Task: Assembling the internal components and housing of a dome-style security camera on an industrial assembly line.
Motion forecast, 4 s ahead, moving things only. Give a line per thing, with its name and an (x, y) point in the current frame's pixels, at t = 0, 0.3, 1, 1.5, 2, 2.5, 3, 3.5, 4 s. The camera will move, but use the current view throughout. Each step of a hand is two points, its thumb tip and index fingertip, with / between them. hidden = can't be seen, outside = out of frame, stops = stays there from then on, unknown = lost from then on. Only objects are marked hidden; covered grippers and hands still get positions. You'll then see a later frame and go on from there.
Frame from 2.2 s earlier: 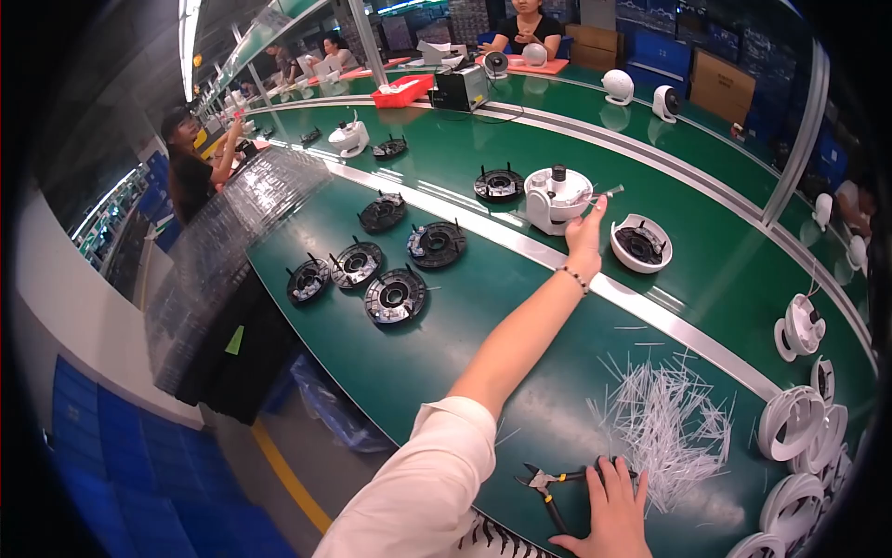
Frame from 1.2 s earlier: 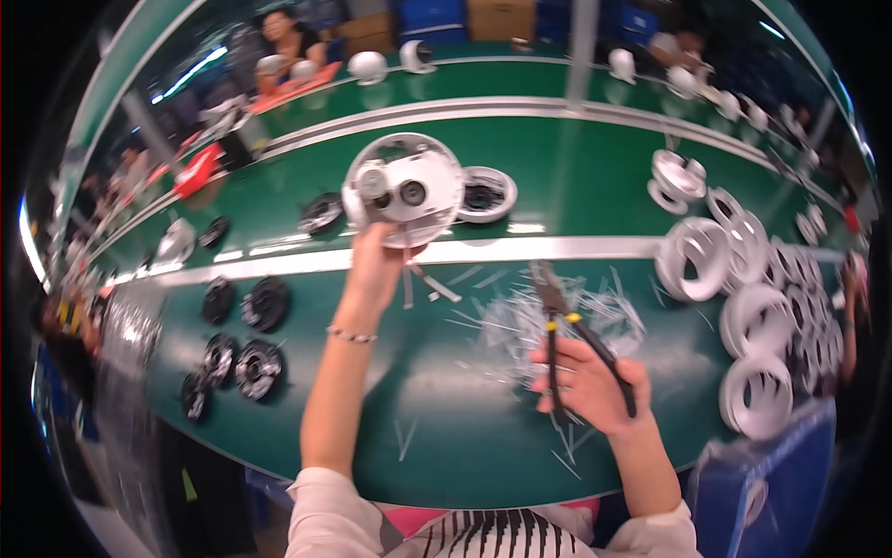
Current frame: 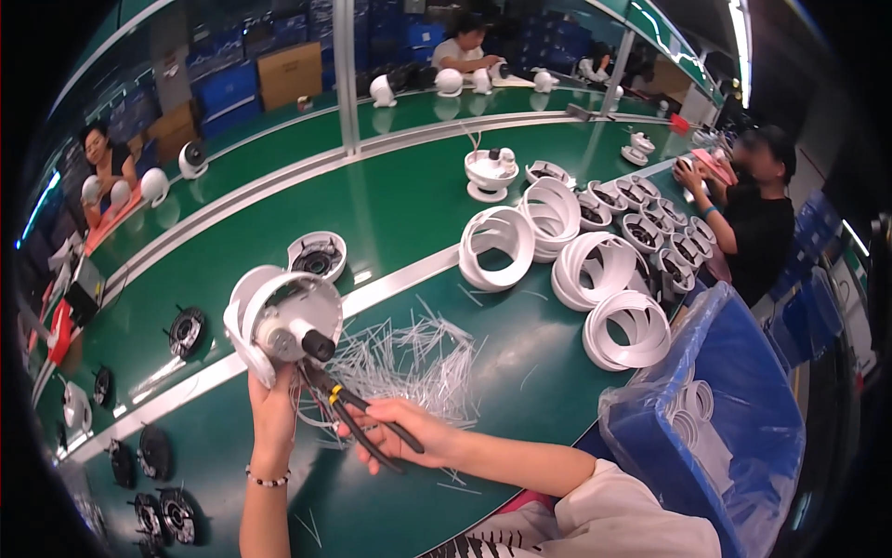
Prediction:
cutting pliers with black and yellow handles: (341, 399) (337, 404) (375, 388) (363, 511) (355, 528) stops
white camera body with lens and wires: (286, 324) (286, 322) (277, 251) (311, 241) stops
black disc with circuit board: (187, 332) (187, 332) (187, 332) (187, 332) (240, 309) (227, 344) (255, 350) (298, 344) (328, 354)
white housing ring: (496, 247) (496, 247) (496, 247) (496, 247) (496, 247) (506, 241) (509, 278) (497, 402) (407, 380)
left hand: (285, 360)/(274, 336) (278, 363)/(270, 341) (280, 254)/(293, 242) (212, 260)/(206, 258) (224, 320)/(227, 314) (229, 380)/(226, 370) (243, 390)/(234, 378) (274, 397)/(249, 374) (298, 410)/(275, 384)
right hand: (368, 410)/(341, 413) (357, 420)/(337, 424) (435, 404)/(360, 403) (416, 525)/(370, 484) (400, 549)/(349, 520) (517, 274)/(524, 265) (491, 314)/(500, 319) (484, 430)/(493, 388) (395, 443)/(428, 325)

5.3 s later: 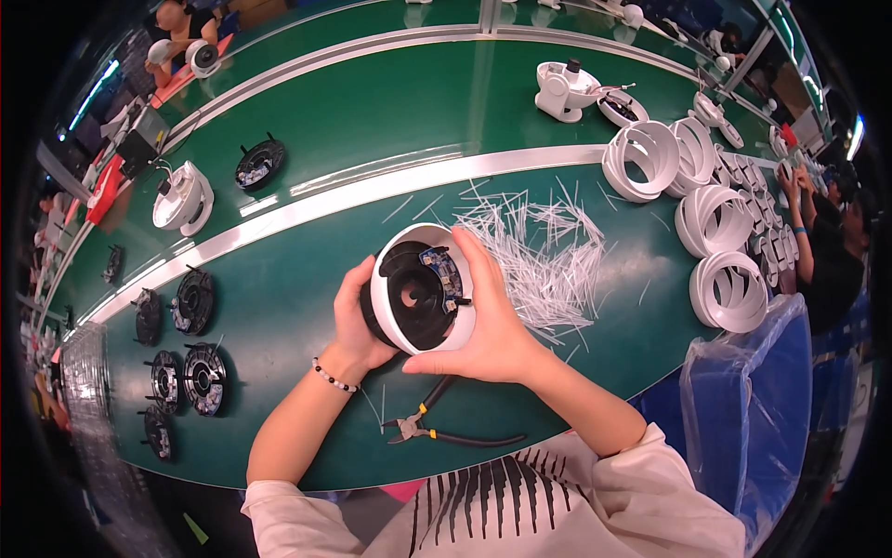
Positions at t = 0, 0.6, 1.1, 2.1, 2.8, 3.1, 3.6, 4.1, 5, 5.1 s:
black disc with circuit board: (413, 294) (420, 298) (415, 297) (528, 222) (579, 221) (594, 220) (596, 221) (543, 130) (618, 96) (618, 96)
white housing ring: (422, 289) (413, 302) (418, 298) (570, 222) (626, 210) (647, 207) (630, 210) (549, 130) (618, 98) (618, 98)
black disc with circuit board: (259, 163) (259, 163) (259, 163) (259, 163) (259, 163) (259, 163) (259, 163) (259, 163) (453, 106) (458, 102)
white housing ring: (641, 159) (641, 159) (641, 159) (641, 159) (641, 159) (641, 159) (641, 159) (641, 159) (665, 159) (673, 154)
left hand: (364, 253)/(422, 247) (328, 252)/(434, 247) (397, 326)/(407, 227) (445, 208)/(473, 218) (489, 252)/(473, 173) (490, 245)/(461, 166) (482, 211)/(471, 166) (463, 115)/(469, 109) (438, 95)/(425, 77) (445, 94)/(434, 79)
right hand: (412, 366)/(464, 229) (396, 366)/(454, 224) (377, 370)/(466, 236) (544, 263)/(551, 221) (622, 234)/(588, 218) (619, 246)/(587, 272) (607, 256)/(586, 287) (650, 184)/(660, 180) (641, 191)/(643, 186) (649, 192)/(652, 187)

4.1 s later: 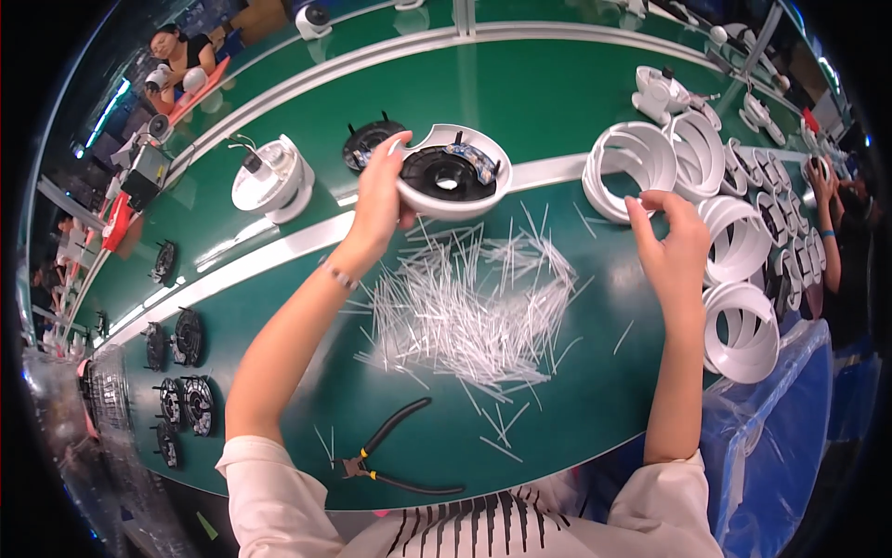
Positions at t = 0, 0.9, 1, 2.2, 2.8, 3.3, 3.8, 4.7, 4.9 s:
black disc with circuit board: (449, 174) (546, 110) stops
white housing ring: (453, 174) (546, 113) stops
black disc with circuit board: (371, 145) (424, 123) (425, 120) (429, 270) (394, 289) (387, 291) (374, 291) (398, 308) (399, 309)
white housing ring: (631, 169) (656, 172) (664, 167) (559, 289) (430, 276) (406, 293) (422, 280) (414, 309) (410, 311)
left hand: (397, 150)/(414, 138) (403, 115)/(389, 97) (408, 114)/(397, 98) (435, 286)/(416, 240) (353, 242)/(419, 232) (344, 248)/(403, 228) (328, 242)/(397, 227) (348, 284)/(422, 258) (345, 282)/(425, 259)
right hand: (631, 209)/(647, 202) (627, 213)/(629, 207) (635, 216)/(637, 210) (531, 362)/(622, 244) (407, 359)/(488, 214) (402, 367)/(449, 215) (420, 387)/(472, 195) (422, 378)/(437, 237) (416, 383)/(430, 240)

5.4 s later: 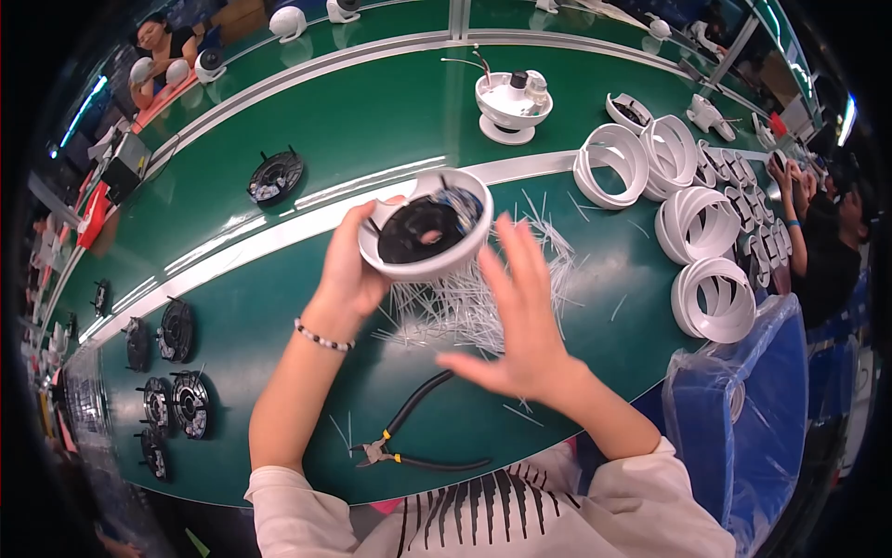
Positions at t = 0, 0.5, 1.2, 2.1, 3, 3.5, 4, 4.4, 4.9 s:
cutting pliers with black and yellow handles: (394, 446) (391, 446) (615, 47) (578, 62) (610, 80) (621, 87) (630, 90) (644, 85) (616, 51)
black disc with circuit board: (429, 227) (392, 202) (393, 144) (590, 112) stops
white housing ring: (426, 225) (389, 206) (396, 145) (590, 114) stops
left hand: (369, 200)/(407, 198) (344, 191)/(376, 194) (356, 127)/(354, 133) (556, 77)/(557, 73) (577, 75)/(578, 74) (593, 82)/(592, 81) (603, 78)/(602, 79) (605, 57)/(604, 58) (465, 103)/(453, 83)
right hand: (449, 366)/(474, 258) (469, 465)/(412, 407) (655, 63)/(640, 37) (605, 58)/(586, 48) (639, 86)/(632, 75) (647, 96)/(643, 85) (652, 99)/(648, 81) (666, 98)/(665, 85) (645, 66)/(645, 41)

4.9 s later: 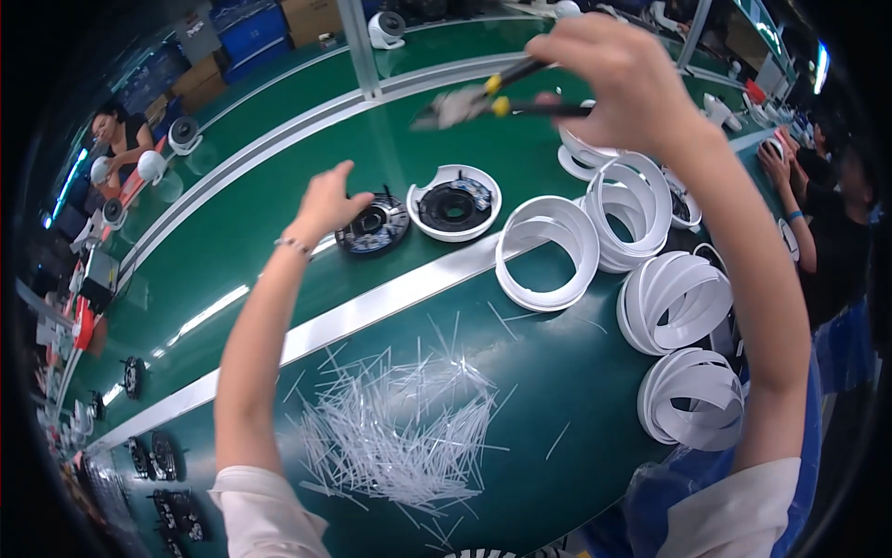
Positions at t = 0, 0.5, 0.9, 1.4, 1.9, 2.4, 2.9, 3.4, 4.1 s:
cutting pliers with black and yellow handles: (499, 96) (365, 547) outside outside stops
black disc with circuit board: (372, 223) (237, 370) (205, 498) (207, 474) (206, 480) (193, 483) (179, 500) (247, 553) (310, 518)
white housing ring: (546, 251) (546, 251) (546, 251) (546, 251) (548, 268) (502, 502) (509, 493) (293, 548) (286, 553)
left hand: (369, 194)/(355, 168) (255, 297)/(258, 281) (220, 412)/(220, 393) (222, 395)/(225, 375) (227, 393)/(231, 374) (241, 399)/(231, 378) (243, 407)/(231, 379) (343, 458)/(303, 385) (289, 405)/(359, 391)
right hand: (565, 99)/(552, 56) (417, 531)/(388, 507) outside/(348, 552) (454, 389)/(459, 365) (534, 278)/(544, 281) (497, 491)/(511, 499) (515, 503)/(547, 422) (344, 482)/(421, 350) (350, 496)/(364, 405)

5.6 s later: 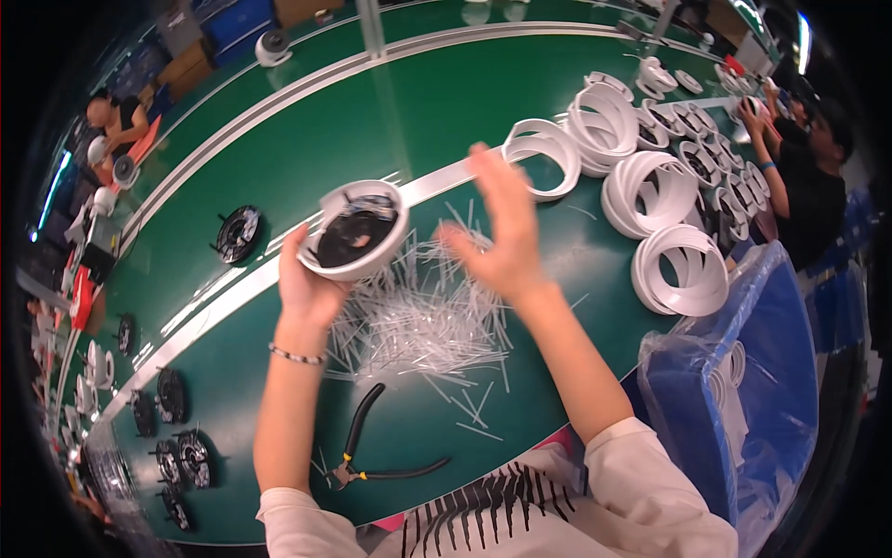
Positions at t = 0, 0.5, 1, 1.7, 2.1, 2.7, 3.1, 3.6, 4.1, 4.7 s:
black disc with circuit board: (355, 232) (337, 141) (356, 135) stops
white housing ring: (355, 232) (338, 140) (356, 138) stops
black disc with circuit board: (238, 234) (238, 234) (256, 210) (274, 253) (291, 260) (355, 307) (367, 305) (375, 304) (382, 300) (372, 297)
white housing ring: (541, 159) (557, 168) (440, 214) (358, 396) (400, 280) (393, 291) (387, 302) (388, 303) (385, 298) (372, 300)
left hand: (306, 219)/(350, 210) (323, 141)/(336, 148) (257, 212)/(234, 204) (291, 242)/(288, 221) (315, 260)/(303, 231) (325, 267)/(385, 256) (327, 273)/(383, 253) (319, 275)/(383, 250) (341, 329)/(376, 249) (359, 332)/(359, 246)
right hand: (448, 237)/(479, 165) (539, 200)/(547, 195) (440, 293)/(444, 294) (382, 446)/(331, 371) (393, 357)/(432, 215) (386, 344)/(429, 234) (378, 371)/(423, 236) (388, 375)/(410, 234) (373, 368)/(428, 233) (355, 377)/(429, 239)

